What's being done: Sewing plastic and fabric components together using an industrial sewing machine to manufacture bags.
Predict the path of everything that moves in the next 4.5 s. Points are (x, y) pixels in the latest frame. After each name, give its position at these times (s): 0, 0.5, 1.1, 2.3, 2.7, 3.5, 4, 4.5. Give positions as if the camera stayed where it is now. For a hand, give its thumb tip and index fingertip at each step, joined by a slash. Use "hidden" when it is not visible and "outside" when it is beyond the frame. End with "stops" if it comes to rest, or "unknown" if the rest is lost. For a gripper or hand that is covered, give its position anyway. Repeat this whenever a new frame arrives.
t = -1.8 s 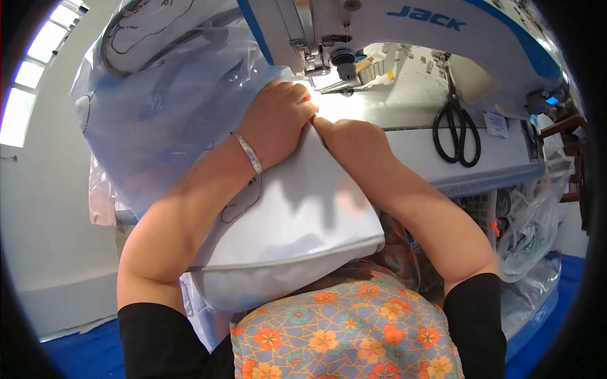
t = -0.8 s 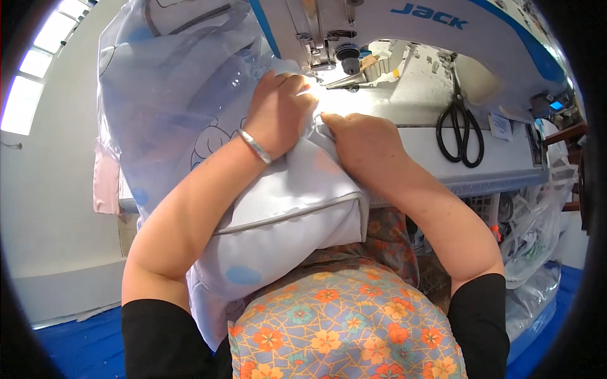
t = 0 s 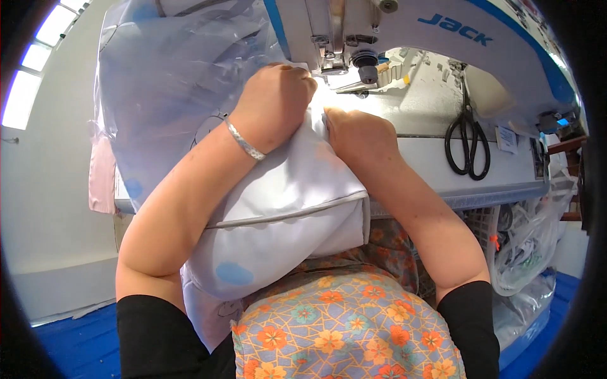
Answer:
pale lavender printed fabric bag with clear plastic panel: (213, 128) (221, 112) (222, 123) (220, 138) (197, 125) (207, 174) (181, 168) (176, 136)
left hand: (298, 94)/(300, 92) (306, 102)/(305, 97) (315, 112)/(313, 112) (189, 190)/(183, 175) (158, 89)/(160, 83) (149, 98)/(151, 82) (264, 175)/(248, 172) (123, 66)/(108, 51)
right hand: (331, 124)/(334, 123) (321, 130)/(327, 112) (331, 130)/(334, 129) (347, 107)/(344, 94) (271, 146)/(251, 133) (325, 213)/(320, 181) (346, 199)/(354, 188) (274, 185)/(258, 154)

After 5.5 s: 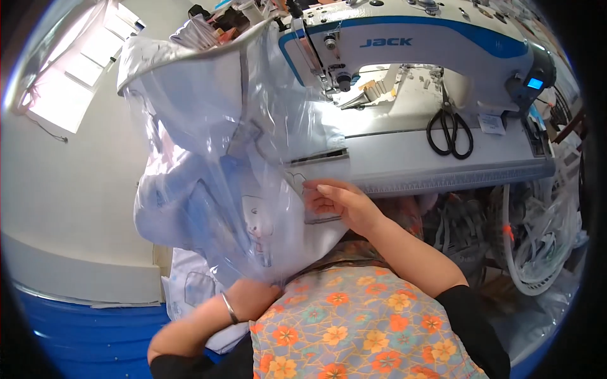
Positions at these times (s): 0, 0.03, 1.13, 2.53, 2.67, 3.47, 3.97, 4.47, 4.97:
pale lavender printed fabric bag with clear plastic panel: (232, 166) (234, 166) (236, 138) (252, 150) (252, 149) (253, 148) (255, 145) (255, 144) (250, 143)
left hand: (277, 300)/(275, 294) (278, 301)/(277, 294) (288, 140)/(291, 129) (340, 155)/(336, 155) (343, 151)/(341, 150) (339, 140)/(335, 139) (335, 141)/(331, 137) (336, 134)/(334, 131) (328, 130)/(326, 126)
right hand: (316, 195)/(304, 189) (320, 188)/(306, 187) (324, 192)/(317, 164) (371, 182)/(356, 176) (363, 182)/(350, 175) (365, 173)/(347, 166) (364, 174)/(350, 168) (362, 174)/(349, 168) (359, 175)/(345, 168)

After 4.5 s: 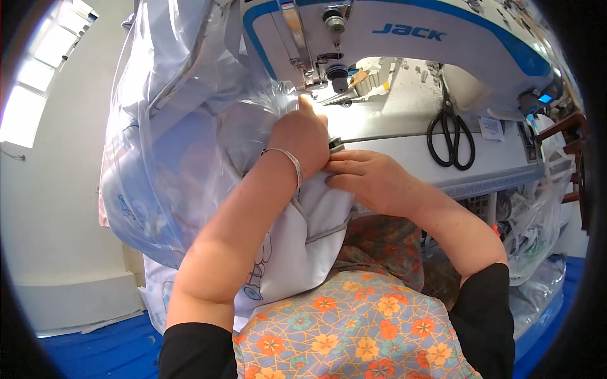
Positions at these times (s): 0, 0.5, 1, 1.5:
left hand: (313, 133)/(310, 129) (303, 128)/(300, 122) (320, 147)/(322, 142) (297, 173)/(296, 145)
right hand: (349, 187)/(333, 181) (345, 188)/(328, 180) (350, 187)/(330, 180) (353, 175)/(326, 163)

